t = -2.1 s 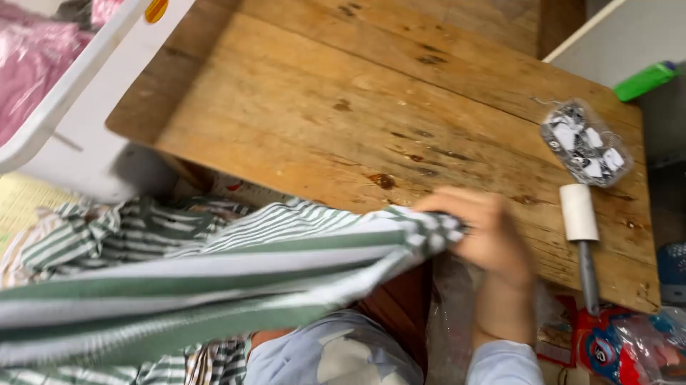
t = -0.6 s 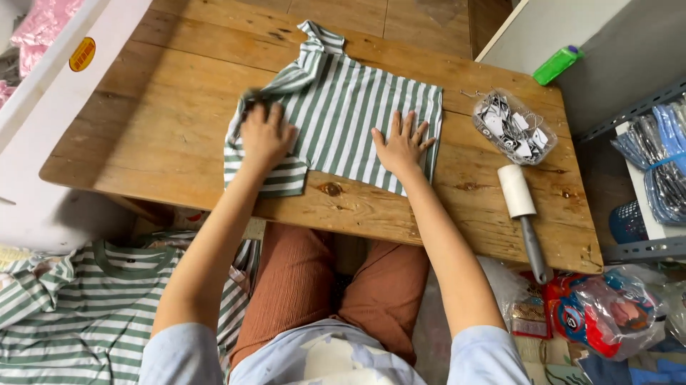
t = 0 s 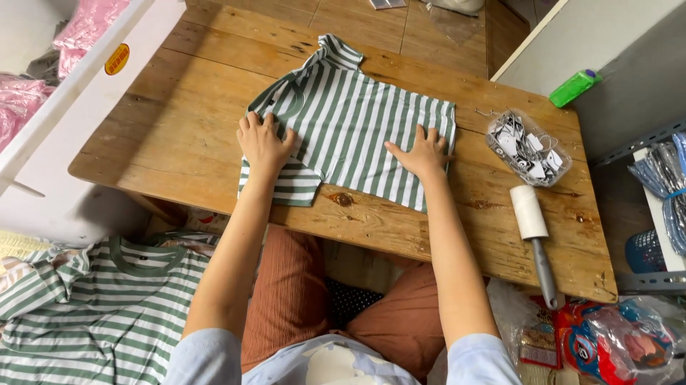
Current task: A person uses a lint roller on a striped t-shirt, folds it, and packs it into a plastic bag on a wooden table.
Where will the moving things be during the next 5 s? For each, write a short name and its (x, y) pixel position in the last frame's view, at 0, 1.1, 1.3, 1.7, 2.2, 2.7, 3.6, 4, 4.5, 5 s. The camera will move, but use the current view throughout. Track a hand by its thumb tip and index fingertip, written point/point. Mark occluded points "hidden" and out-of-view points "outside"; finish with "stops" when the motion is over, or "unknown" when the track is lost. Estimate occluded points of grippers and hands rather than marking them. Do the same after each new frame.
lint roller with gray handle: (534, 235) (534, 235) (534, 235) (534, 235) (534, 235) (515, 206) (377, 173) (462, 124) (442, 103) (373, 95)
left hand: (292, 132)/(271, 117) (296, 130)/(282, 111) (299, 130)/(283, 110) (300, 127)/(284, 107) (291, 119)/(276, 95) (319, 164)/(305, 130) (320, 167)/(304, 138) stops
right hand: (383, 141)/(417, 128) (393, 136)/(427, 124) (394, 136)/(427, 124) (394, 136)/(422, 126) (497, 179)/(542, 166) (500, 213)/(508, 216) (384, 180)/(394, 181) (451, 136)/(462, 143) (435, 113)/(448, 119) (376, 100)/(386, 103)

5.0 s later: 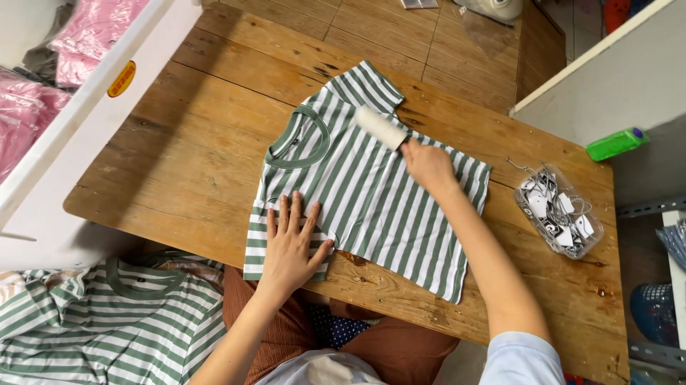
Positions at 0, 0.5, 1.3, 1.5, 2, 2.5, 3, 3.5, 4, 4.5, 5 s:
lint roller with gray handle: (400, 143) (350, 149) (362, 145) (401, 109) (333, 212) (329, 221) (357, 244) (455, 200) (365, 161) (402, 140) (506, 198)
left hand: (333, 240)/(318, 202) (332, 239)/(317, 202) (331, 240)/(312, 200) (331, 240)/(311, 201) (270, 174)/(282, 157) (243, 160)/(277, 152) (246, 162)/(274, 156) (251, 164)/(277, 162) stops
right hand: (403, 149)/(414, 151) (361, 146)/(370, 144) (374, 147)/(384, 146) (405, 119)/(413, 120) (342, 222)/(350, 216) (333, 235)/(340, 229) (364, 252)/(370, 246) (451, 214)/(462, 214) (371, 170)/(380, 164) (401, 157)/(410, 158) (490, 210)/(501, 216)

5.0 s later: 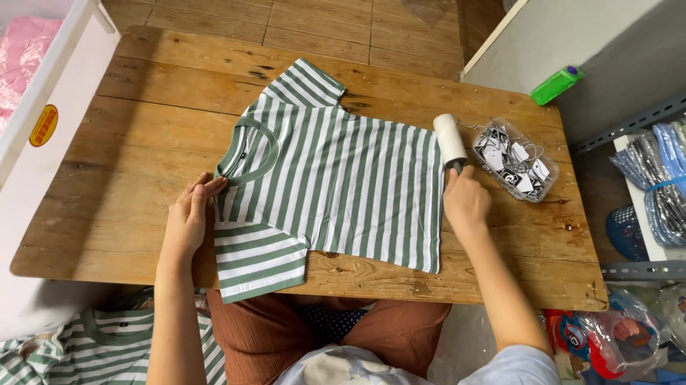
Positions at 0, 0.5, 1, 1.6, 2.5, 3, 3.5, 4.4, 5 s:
green and white striped t-shirt: (327, 184) (327, 184) (327, 184) (327, 184) (354, 180) (338, 154) (330, 159) stops
lint roller with gray handle: (456, 160) (467, 227) (502, 260) (521, 265) (521, 265) (521, 265) (521, 265) (293, 206) (316, 229)
left hand: (199, 185)/(225, 179) (203, 184)/(225, 186) (212, 194)/(218, 181) (246, 261)/(229, 268) (250, 70)/(258, 70) (313, 144)/(299, 120) (253, 155)/(252, 137) (230, 140)/(240, 140) (237, 141)/(230, 126)
right hand: (446, 176)/(458, 179) (456, 241)/(463, 253) (496, 272)/(506, 283) (430, 274)/(430, 264) (472, 120)/(484, 111) (390, 151)/(410, 131) (505, 249)/(546, 237) (315, 212)/(315, 206) (336, 227)/(339, 217)

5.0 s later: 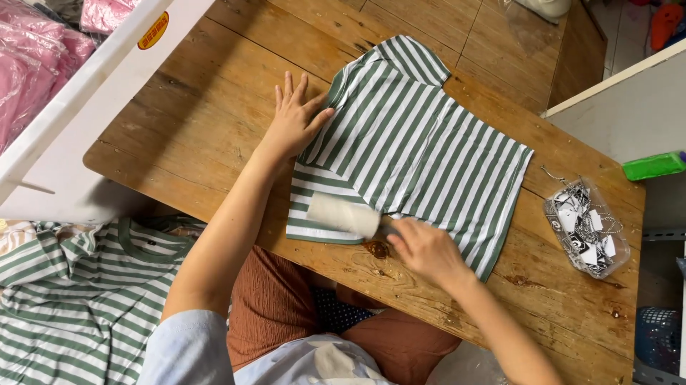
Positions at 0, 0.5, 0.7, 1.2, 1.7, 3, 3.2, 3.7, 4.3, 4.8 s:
lint roller with gray handle: (376, 225) (410, 113) (435, 85) (406, 105) (459, 160) (427, 235) (436, 238) (477, 273) (483, 211) (403, 111)
left hand: (332, 112)/(328, 95) (369, 166)/(364, 118) (368, 171)/(364, 125) (370, 168)/(365, 124) (371, 167)/(365, 121) (369, 166)/(365, 120) (368, 165)/(364, 121) (367, 164)/(363, 121) (339, 112)/(331, 74) (335, 99)/(298, 68)
right hand: (395, 230)/(398, 221) (416, 123)/(430, 129) (438, 92)/(450, 104) (418, 106)/(429, 120) (460, 173)/(470, 183) (435, 256)/(440, 266) (440, 255)/(447, 263) (476, 289)/(478, 303) (476, 226)/(484, 234) (411, 117)/(422, 120)

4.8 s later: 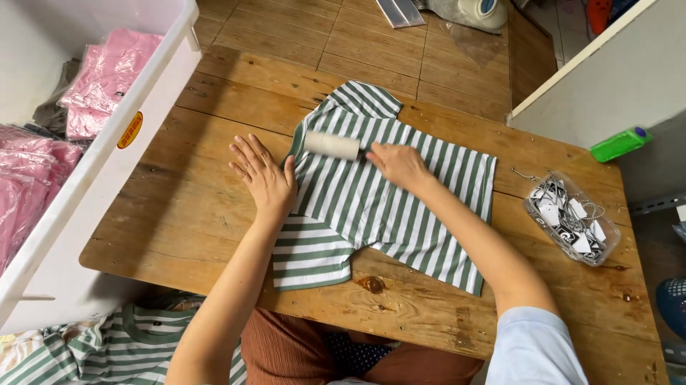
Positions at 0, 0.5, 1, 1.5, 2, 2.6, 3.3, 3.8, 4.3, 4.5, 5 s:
green and white striped t-shirt: (381, 192) (381, 192) (381, 192) (381, 192) (381, 192) (382, 205) (385, 203) (390, 200) (389, 204) (392, 214) (392, 214)
lint roller with gray handle: (359, 151) (405, 71) (445, 151) (528, 228) (550, 269) stops
left hand: (293, 155)/(253, 135) (298, 155)/(258, 135) (298, 160)/(260, 140) (293, 162)/(261, 139) (312, 298)/(305, 262) (275, 279)/(280, 270) (292, 170)/(279, 164) (280, 207)/(280, 188) (274, 224)/(274, 219) (305, 209)/(304, 193) (344, 221)/(331, 190)
right hand: (368, 154)/(380, 154) (407, 88)/(415, 94) (445, 171)/(455, 174) (528, 244)/(532, 254) (527, 308)/(554, 290) (478, 312)/(476, 306) (484, 268)/(511, 245) (475, 281)/(487, 256) (475, 289)/(477, 280) (467, 275)/(461, 260) (463, 288)/(463, 260)

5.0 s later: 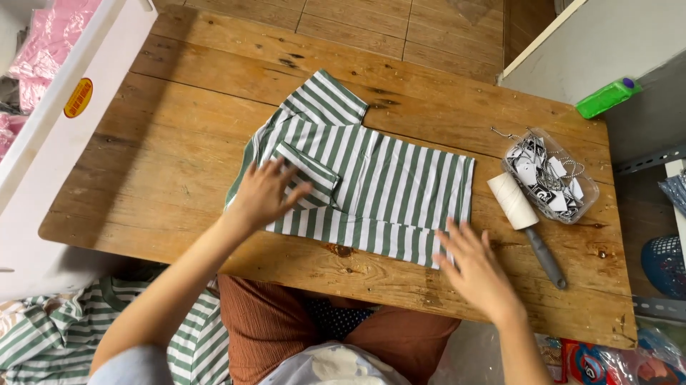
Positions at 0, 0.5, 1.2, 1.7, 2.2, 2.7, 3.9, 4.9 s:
green and white striped t-shirt: (352, 182) (343, 184) (354, 209) (354, 211) (354, 208) (352, 200) (350, 201) (344, 196)
left hand: (312, 186)/(299, 155) (320, 90)/(312, 70) (242, 192)/(247, 171) (276, 139)/(278, 134) (274, 145)/(277, 138) (278, 128)/(277, 121) (365, 216)/(359, 174) (392, 226)/(387, 184)
right hand: (433, 249)/(435, 222) (448, 165)/(444, 149) (452, 218)/(450, 201) (447, 208)/(446, 197) (445, 205)/(444, 198) (454, 188)/(452, 172) (407, 225)/(428, 196) (447, 212)/(472, 222)

